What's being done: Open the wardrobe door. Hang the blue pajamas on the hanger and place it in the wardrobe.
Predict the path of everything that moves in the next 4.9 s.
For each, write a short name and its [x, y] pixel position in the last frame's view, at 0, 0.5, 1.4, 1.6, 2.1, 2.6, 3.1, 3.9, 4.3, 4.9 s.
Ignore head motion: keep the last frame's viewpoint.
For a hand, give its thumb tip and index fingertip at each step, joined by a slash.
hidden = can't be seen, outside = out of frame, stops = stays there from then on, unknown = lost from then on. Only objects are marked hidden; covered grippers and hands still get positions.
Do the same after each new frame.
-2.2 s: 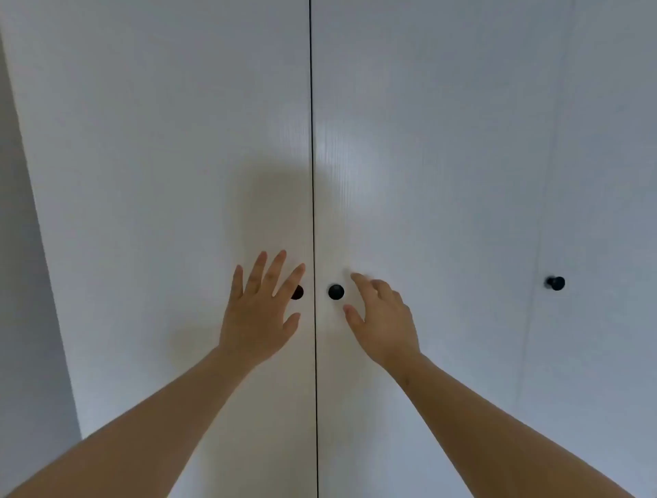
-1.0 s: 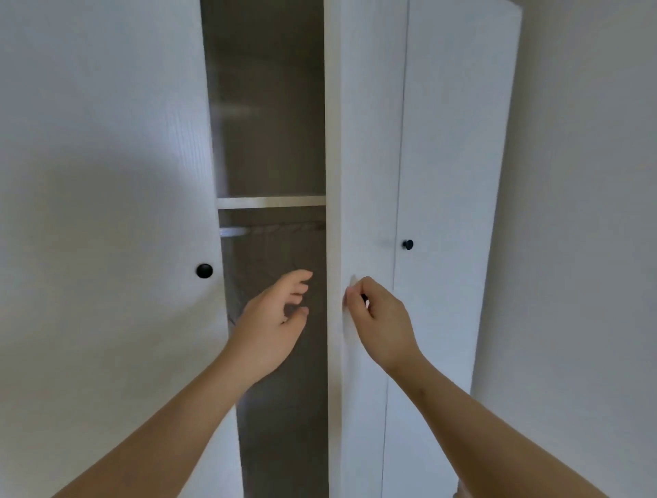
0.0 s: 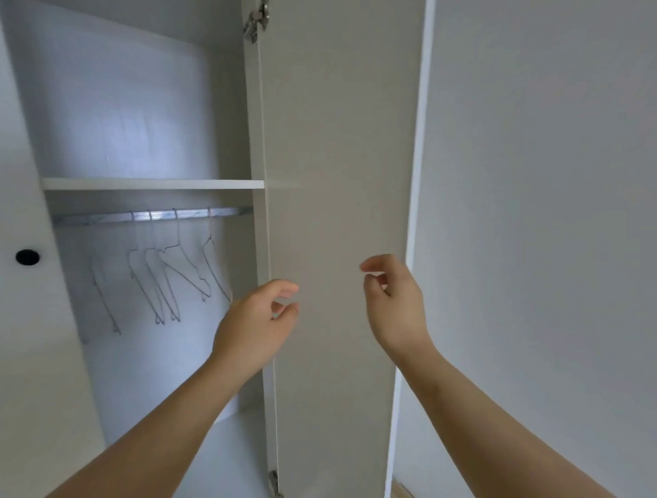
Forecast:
white wardrobe door with black knob, left-hinged: [36, 298] [36, 298] outside outside hidden hidden hidden hidden hidden hidden
left hand: [293, 300]/[300, 287] [61, 277]/[65, 262] outside outside unknown
right hand: [373, 273]/[359, 263] [159, 278]/[149, 280] [68, 299]/[54, 301] [5, 334]/outside outside outside outside unknown

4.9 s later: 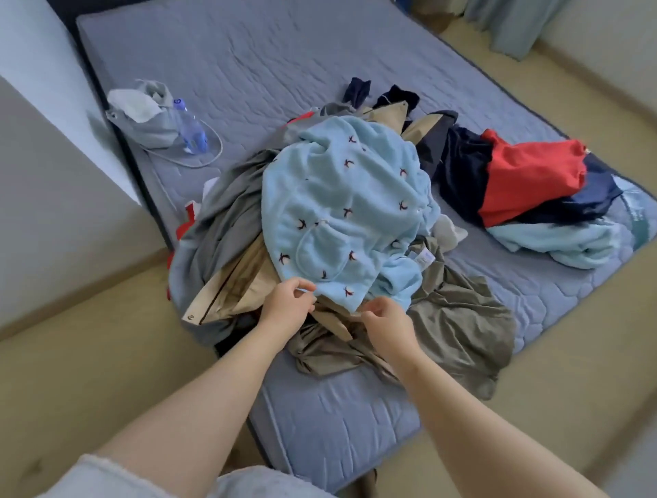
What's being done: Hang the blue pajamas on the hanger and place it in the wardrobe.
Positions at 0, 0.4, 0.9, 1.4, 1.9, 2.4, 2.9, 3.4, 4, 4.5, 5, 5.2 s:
light blue fleece pajama top: [347, 211] [347, 211] [356, 214] [355, 221] [315, 222] [252, 203] [181, 180] [293, 204] [235, 198] [239, 159] [192, 203] [209, 176]
left hand: [309, 293]/[317, 290] [344, 287]/[330, 296] [330, 289]/[338, 282] [312, 258]/[331, 238] outside outside unknown
right hand: [369, 311]/[363, 310] [395, 307]/[392, 307] [387, 301]/[386, 271] [351, 265]/[381, 200] outside outside [209, 181]/[186, 163] outside unknown

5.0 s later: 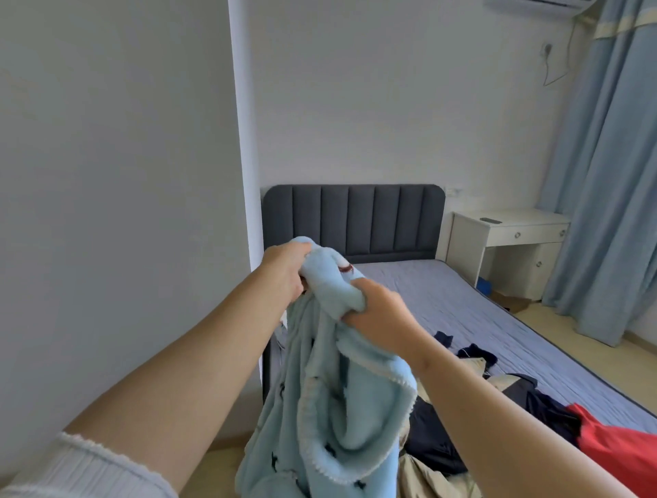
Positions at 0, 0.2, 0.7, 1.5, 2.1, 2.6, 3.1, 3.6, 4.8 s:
light blue fleece pajama top: [328, 380] [343, 366] [298, 384] [10, 477] hidden hidden hidden hidden hidden
left hand: [314, 244]/[312, 248] [361, 274]/[338, 219] [257, 255]/[265, 263] outside unknown
right hand: [340, 311]/[340, 291] [364, 236]/[357, 249] [272, 306]/[282, 286] outside unknown

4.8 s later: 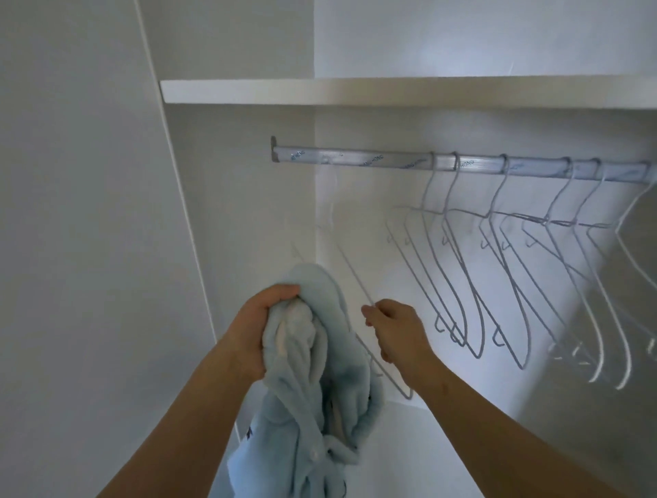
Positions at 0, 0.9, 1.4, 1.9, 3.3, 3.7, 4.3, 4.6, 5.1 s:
light blue fleece pajama top: [308, 390] outside [429, 461] outside [409, 463] [421, 467] [438, 470] [445, 474] [447, 491]
white wire hanger: [347, 298] [620, 455] outside [494, 474] [461, 338] [445, 317] [445, 326] [438, 336] [436, 354]
left hand: [300, 290]/[319, 299] [436, 315]/[421, 322] [404, 244]/[398, 250] [569, 333]/[600, 324] [390, 271]/[380, 259] [394, 267]/[375, 236] [396, 275]/[360, 282] [409, 296]/[378, 304] [402, 309]/[371, 321]
right hand: [364, 307]/[369, 321] outside outside [508, 395]/[509, 431] [647, 387]/[594, 374] outside/[610, 388] outside outside outside

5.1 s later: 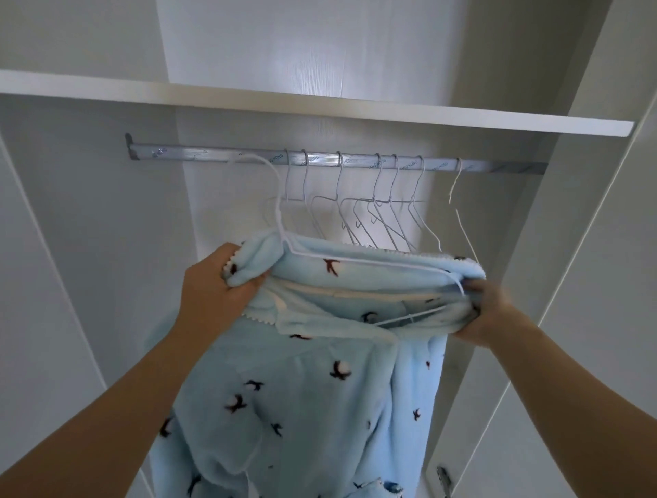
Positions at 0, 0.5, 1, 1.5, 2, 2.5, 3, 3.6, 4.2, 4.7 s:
light blue fleece pajama top: [308, 375] [319, 383] [326, 386] [355, 393] [326, 357] [242, 295] [200, 313] [196, 339] [196, 339] hidden
white wire hanger: [293, 290] [315, 306] [335, 304] [369, 308] [310, 261] [215, 187] [174, 200] [195, 222] hidden hidden
left hand: [264, 263]/[242, 278] [294, 276]/[282, 282] [306, 267]/[286, 270] [354, 347]/[354, 318] [255, 261]/[261, 259] [167, 193]/[167, 195] [159, 211]/[164, 211] [246, 282]/[253, 282] outside unknown
right hand: [452, 279]/[443, 285] [392, 270]/[397, 270] [365, 291]/[379, 308] [381, 288]/[394, 300] [315, 276]/[311, 274] [219, 185]/[218, 189] [173, 221]/[163, 220] [272, 300]/[268, 301] outside unknown

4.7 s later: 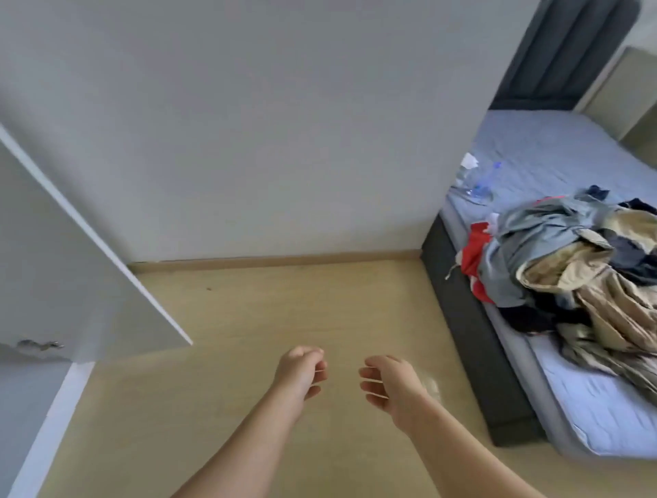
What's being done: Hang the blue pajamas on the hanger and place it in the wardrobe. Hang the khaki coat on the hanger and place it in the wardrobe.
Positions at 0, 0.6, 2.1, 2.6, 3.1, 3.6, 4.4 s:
khaki coat with dark panels: [606, 272] [606, 272] [656, 258] outside outside outside outside
left hand: [319, 353]/[322, 354] [593, 324]/[603, 327] outside outside outside outside outside
right hand: [366, 365]/[364, 365] [652, 381]/outside outside outside outside outside outside

